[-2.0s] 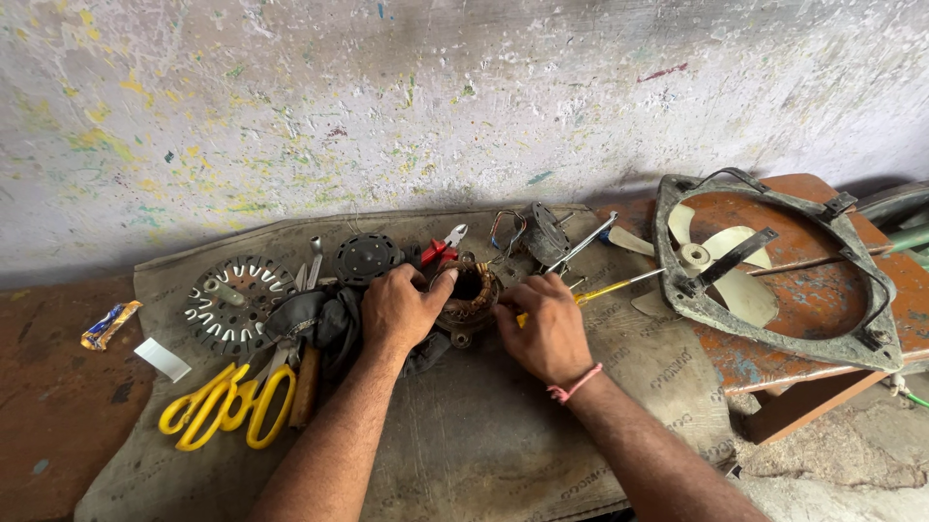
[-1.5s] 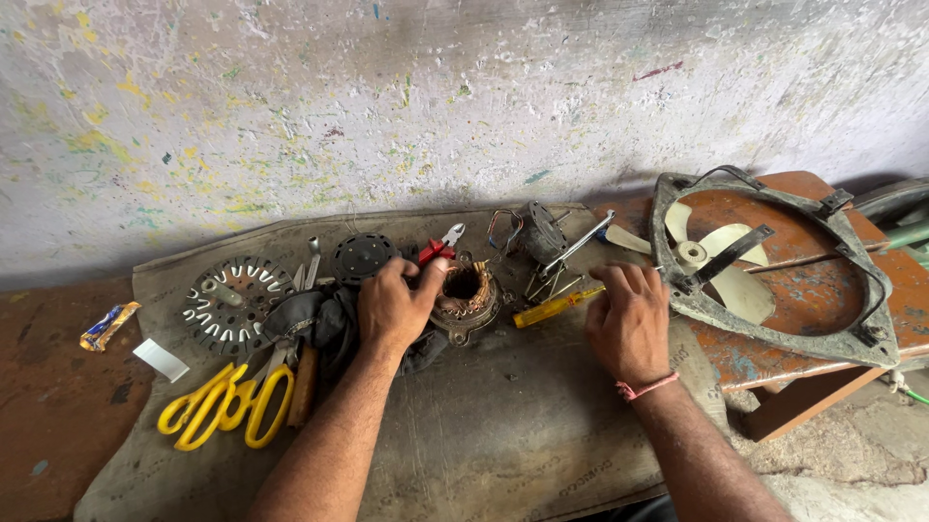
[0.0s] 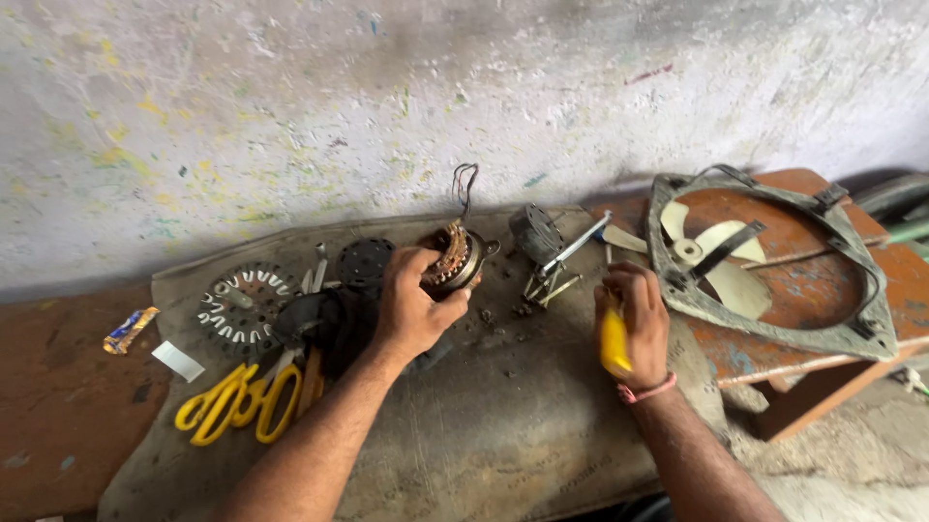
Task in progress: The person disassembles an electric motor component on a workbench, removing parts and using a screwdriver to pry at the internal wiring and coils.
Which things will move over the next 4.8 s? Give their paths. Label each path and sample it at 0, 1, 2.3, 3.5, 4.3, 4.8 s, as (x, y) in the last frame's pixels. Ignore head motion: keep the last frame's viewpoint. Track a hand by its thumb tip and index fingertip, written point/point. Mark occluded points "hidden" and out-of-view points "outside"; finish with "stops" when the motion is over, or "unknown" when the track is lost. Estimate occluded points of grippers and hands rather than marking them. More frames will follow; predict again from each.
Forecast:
motor stator with copper coils: (453, 261) (468, 283) (477, 277) (480, 285) stops
yellow-handled screwdriver: (613, 319) (556, 356) (573, 352) (575, 363) (556, 361) (561, 364)
left hand: (464, 295)/(447, 265) (471, 316)/(460, 280) (478, 316)/(467, 280) (473, 324)/(471, 286) stops
right hand: (603, 291)/(610, 282) (513, 341)/(520, 331) (536, 321)/(538, 314) (545, 313)/(546, 308) (528, 325)/(528, 317) (546, 312)/(540, 311)

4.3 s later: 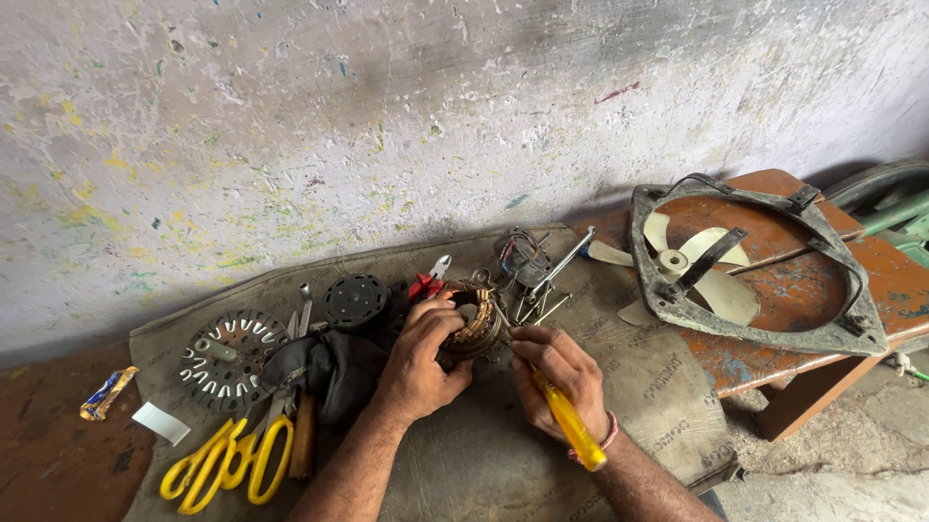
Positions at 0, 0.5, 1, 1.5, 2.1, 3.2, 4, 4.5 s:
yellow-handled screwdriver: (552, 394) (557, 396) (548, 411) (548, 421) (578, 345) (572, 306) stops
right hand: (519, 359)/(519, 352) (536, 344)/(531, 343) (513, 357)/(512, 366) (521, 378)/(517, 373) (592, 320)/(581, 305) (487, 359)/(486, 319) (498, 372)/(486, 326) (514, 316)/(511, 315)

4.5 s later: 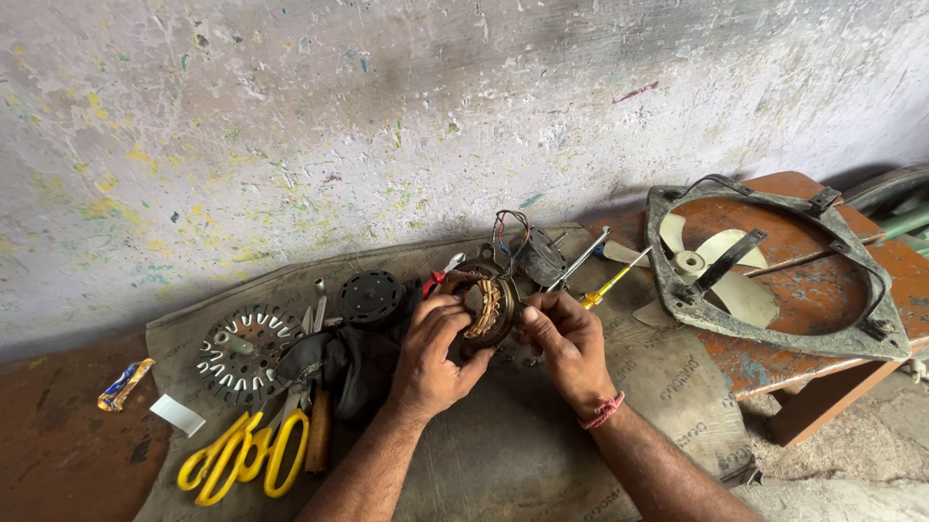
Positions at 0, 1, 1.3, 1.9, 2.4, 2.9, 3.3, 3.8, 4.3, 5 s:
motor stator with copper coils: (483, 303) (399, 278) (394, 282) (383, 282) (393, 280) (403, 284) stops
yellow-handled screwdriver: (595, 297) (595, 297) (595, 297) (595, 297) (585, 304) (570, 352) (568, 382) (499, 399) (583, 347) (491, 367)
left hand: (487, 350)/(471, 318) (420, 313)/(393, 290) (413, 312)/(384, 289) (407, 312)/(374, 293) (414, 316)/(383, 292) (417, 317)/(392, 293) stops
right hand: (529, 311)/(525, 309) (524, 332)/(521, 320) (613, 313)/(585, 288) (456, 448)/(443, 412) (608, 291)/(602, 292) (582, 384)/(571, 361) (652, 397)/(589, 371) (558, 424)/(526, 391) (625, 377)/(600, 355) (531, 390)/(519, 376)

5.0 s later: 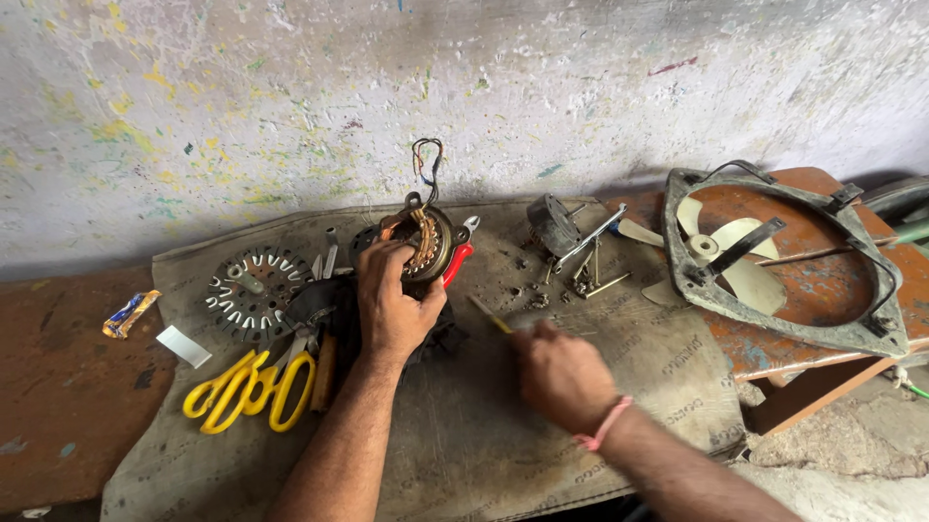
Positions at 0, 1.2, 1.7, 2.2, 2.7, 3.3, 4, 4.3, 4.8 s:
yellow-handled screwdriver: (505, 328) (570, 331) (550, 314) (547, 302) (575, 334) (582, 322) (573, 331) (520, 362) (520, 339)
right hand: (536, 357)/(525, 343) (603, 366)/(592, 346) (569, 349)/(567, 335) (564, 327)/(560, 316) (619, 366)/(607, 356) (614, 365)/(593, 344) (613, 364)/(592, 350) (581, 381)/(544, 358) (567, 366)/(546, 353)

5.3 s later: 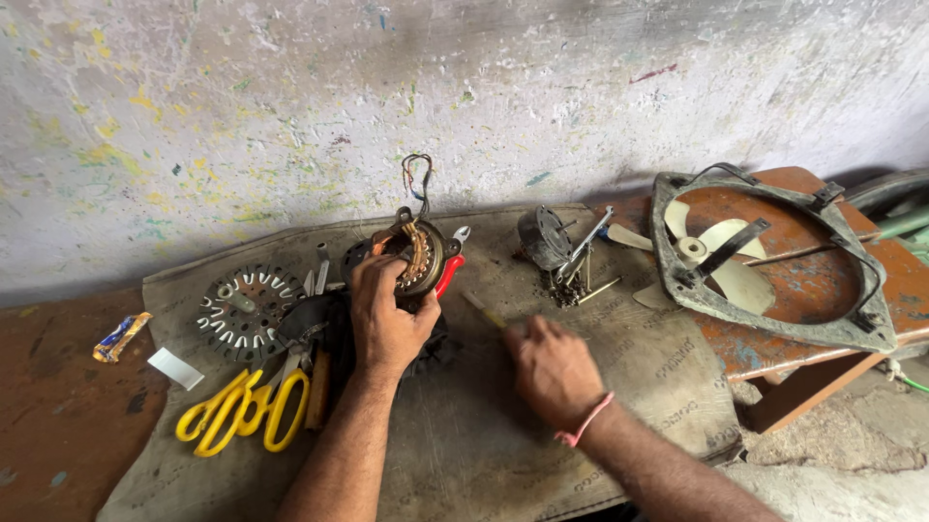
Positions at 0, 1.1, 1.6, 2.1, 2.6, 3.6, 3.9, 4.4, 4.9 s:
motor stator with copper coils: (412, 258) (488, 306) (477, 305) (477, 305) (477, 305) (484, 307) (486, 308) (482, 299) (480, 291)
yellow-handled screwdriver: (498, 322) (609, 302) (634, 284) (629, 286) (628, 286) (636, 307) stops
red-handled cutting pliers: (451, 261) (451, 261) (451, 261) (449, 253) (429, 214) (557, 311) (593, 302) (569, 298) (558, 292)
left hand: (429, 291)/(408, 261) (479, 343)/(483, 305) (429, 253)/(429, 232) (432, 261)/(423, 253) (414, 226)/(414, 220) (530, 319)/(539, 305) (483, 284)/(469, 253) (471, 279)/(460, 267) (482, 276)/(481, 269)
right hand: (531, 344)/(524, 334) (632, 319)/(619, 303) (654, 305)/(648, 281) (638, 304)/(639, 300) (629, 308)/(636, 300) (548, 361)/(560, 291) (557, 335)/(578, 299) (560, 342)/(558, 297) (564, 342)/(561, 318)

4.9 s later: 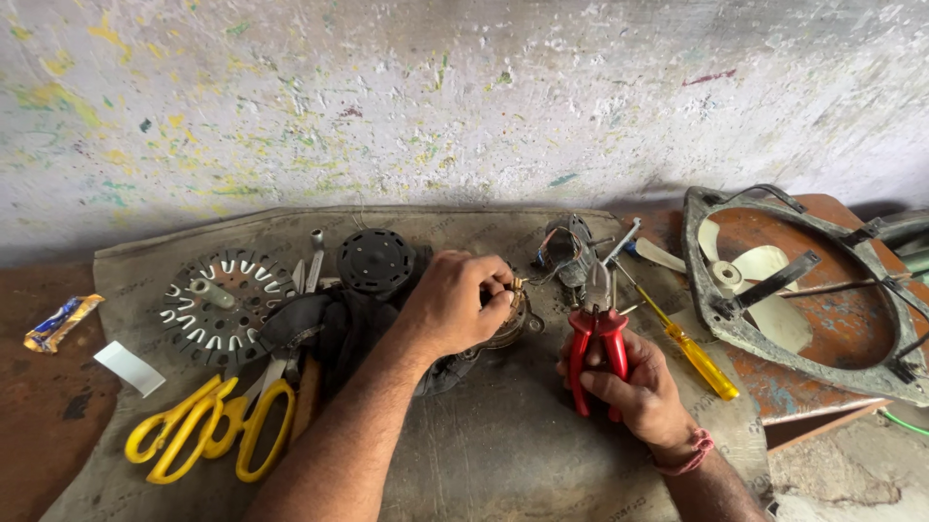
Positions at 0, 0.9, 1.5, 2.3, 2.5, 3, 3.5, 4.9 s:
red-handled cutting pliers: (598, 329) (576, 308) (572, 300) (566, 293) (568, 294) (580, 305) (596, 359) (643, 373)
right hand: (591, 380)/(590, 354) (623, 333)/(613, 310) (612, 319)/(594, 291) (601, 302)/(588, 280) (603, 302)/(585, 278) (605, 323)/(586, 299) (599, 372)/(595, 350) (517, 306)/(522, 300)

